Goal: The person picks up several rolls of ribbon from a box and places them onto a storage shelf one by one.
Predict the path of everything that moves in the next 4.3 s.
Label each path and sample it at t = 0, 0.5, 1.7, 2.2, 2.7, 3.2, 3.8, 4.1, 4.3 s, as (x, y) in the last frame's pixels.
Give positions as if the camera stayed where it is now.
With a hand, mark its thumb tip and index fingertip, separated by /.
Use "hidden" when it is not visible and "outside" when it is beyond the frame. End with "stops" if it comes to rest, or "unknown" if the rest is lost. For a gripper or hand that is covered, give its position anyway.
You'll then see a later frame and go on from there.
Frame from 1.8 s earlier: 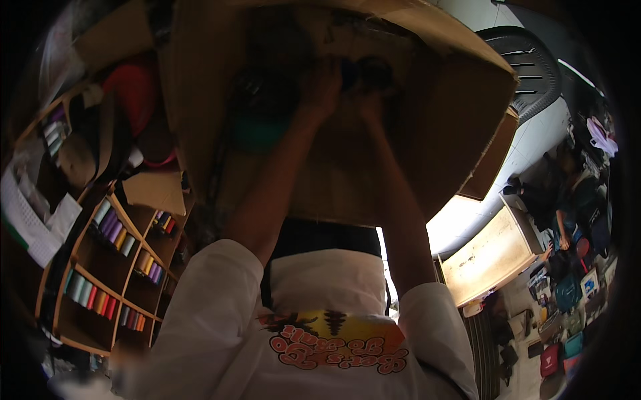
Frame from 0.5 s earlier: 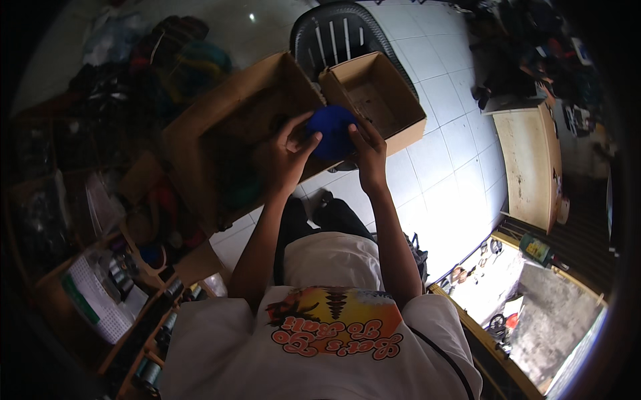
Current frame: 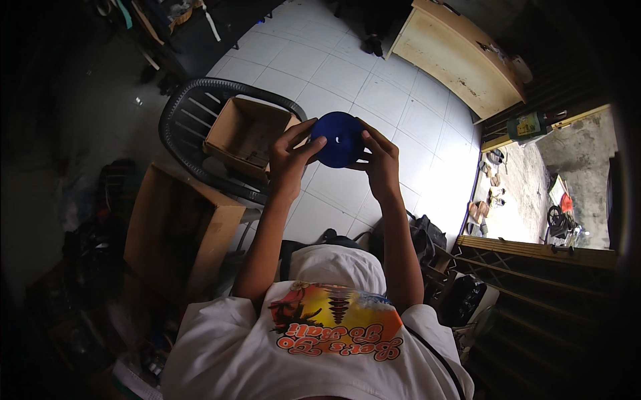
blue ribbon roll: (338, 139) (406, 48) outside outside outside outside outside outside outside
left hand: (325, 139)/(316, 121) (384, 54)/(371, 44) outside outside outside outside outside stops
right hand: (366, 129)/(357, 121) (411, 53)/(403, 50) outside outside outside outside outside outside outside

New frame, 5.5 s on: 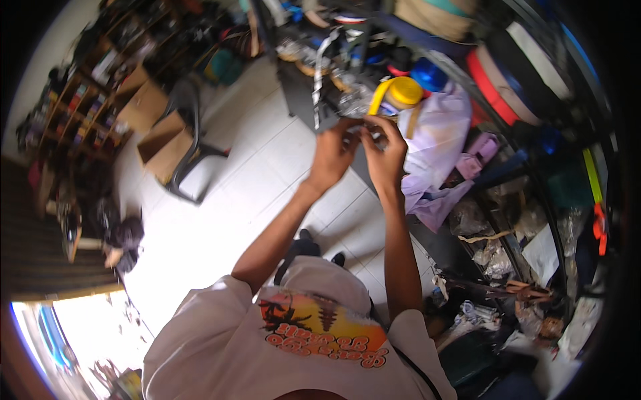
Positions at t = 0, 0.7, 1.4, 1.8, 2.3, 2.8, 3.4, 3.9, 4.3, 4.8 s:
grey ribbon roll: hidden hidden hidden hidden hidden hidden (150, 91) (157, 97) (152, 98) (135, 86)
left hand: (355, 137)/(358, 124) (114, 225)/(112, 218) (73, 197)/(75, 195) (61, 177)/(69, 171) (77, 130)/(85, 129) (103, 101)/(108, 102) (145, 96)/(147, 96) (154, 103)/(156, 104) (151, 100)/(153, 102) (136, 92)/(142, 82)
right hand: (363, 132)/(367, 118) (117, 221)/(113, 214) (78, 188)/(79, 186) (69, 153)/(70, 162) (86, 125)/(90, 123) (113, 112)/(117, 111) (145, 107)/(150, 107) (156, 103)/(164, 104) (151, 97)/(160, 101) (136, 94)/(142, 89)

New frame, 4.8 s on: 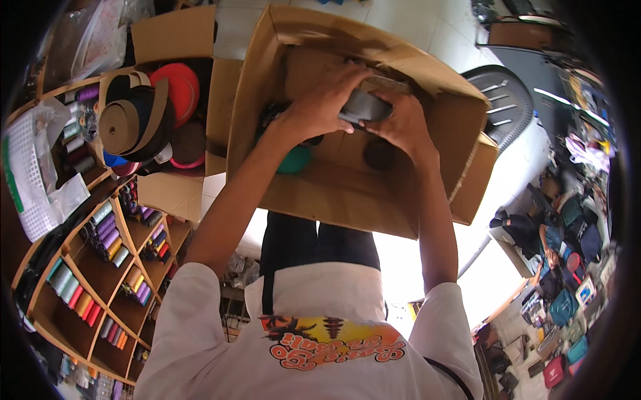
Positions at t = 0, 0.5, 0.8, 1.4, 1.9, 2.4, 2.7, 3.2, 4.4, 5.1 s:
grey ribbon roll: (364, 106) (482, 238) (502, 264) (484, 357) (479, 388) (465, 377) (491, 362) (517, 339) (587, 252) (608, 233)
left hand: (357, 118)/(362, 71) (487, 230)/(495, 143) (540, 253)/(515, 168) (509, 363)/(521, 310) (489, 385)/(495, 363) (476, 370)/(478, 356) (499, 350)/(498, 341) (520, 330)/(519, 317) (589, 245)/(585, 233) (610, 227)/(608, 222)
right hand: (366, 122)/(371, 95) (496, 223)/(518, 160) (551, 252)/(557, 192) (512, 345)/(529, 307) (477, 385)/(488, 368) (471, 373)/(475, 363) (491, 361)/(494, 352) (514, 340)/(516, 334) (585, 258)/(584, 254) (607, 235)/(606, 233)

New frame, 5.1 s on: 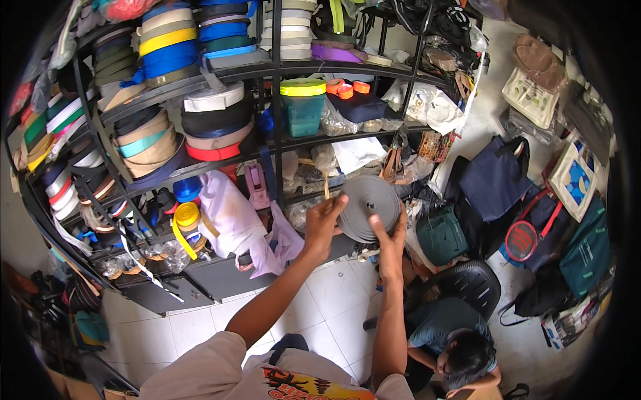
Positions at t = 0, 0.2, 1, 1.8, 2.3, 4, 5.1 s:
grey ribbon roll: (369, 208) (369, 161) (388, 29) (374, 14) (386, 50) hidden hidden
left hand: (344, 199)/(344, 206) (348, 152)/(339, 151) (362, 26)/(349, 11) (356, 13)/outside (355, 10)/outside (229, 327)/(221, 323) unknown
right hand: (373, 218)/(397, 202) (356, 189)/(398, 149) (391, 32)/(395, 36) (379, 14)/(380, 16) (388, 49)/(392, 53) (232, 305)/(222, 300) unknown

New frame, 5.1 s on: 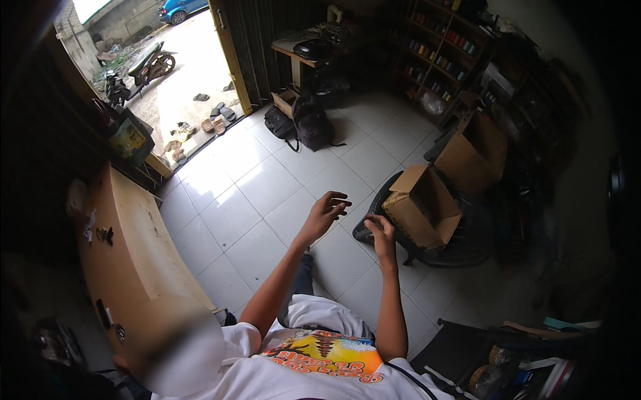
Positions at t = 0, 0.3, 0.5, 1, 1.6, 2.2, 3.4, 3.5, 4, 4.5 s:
teal ribbon roll: hidden hidden hidden hidden hidden (465, 135) (465, 135) (462, 139) (469, 144) (498, 123)
black ribbon roll: hidden hidden hidden hidden hidden (484, 116) (460, 156) (459, 157) (458, 159) (490, 127)
left hand: (344, 203)/(345, 197) (341, 127)/(343, 128) (353, 112)/(356, 114) (398, 82)/(401, 86) (433, 77)/(434, 82) (484, 108)/(483, 112) (463, 158)/(461, 155) (461, 159)/(459, 155) (460, 159)/(461, 161) (489, 141)/(490, 152)
right hand: (367, 222)/(367, 218) (367, 162)/(367, 161) (379, 154)/(380, 156) (407, 122)/(407, 126) (426, 99)/(426, 104) (479, 149)/(479, 154) (457, 149)/(453, 149) (456, 155)/(451, 156) (459, 153)/(454, 159) (482, 136)/(479, 148)

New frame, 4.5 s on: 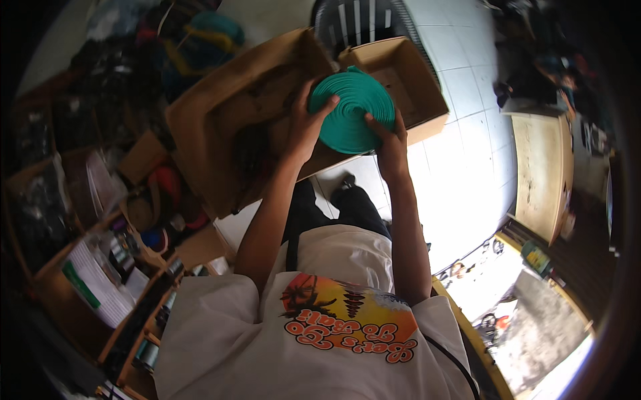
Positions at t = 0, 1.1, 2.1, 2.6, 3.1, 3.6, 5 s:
teal ribbon roll: (352, 111) (579, 183) hidden hidden hidden hidden hidden
left hand: (340, 98)/(329, 79) (559, 165)/(556, 143) (577, 73)/(569, 59) unknown
right hand: (371, 115)/(376, 101) (562, 179)/(557, 170) (583, 83)/(581, 80) unknown

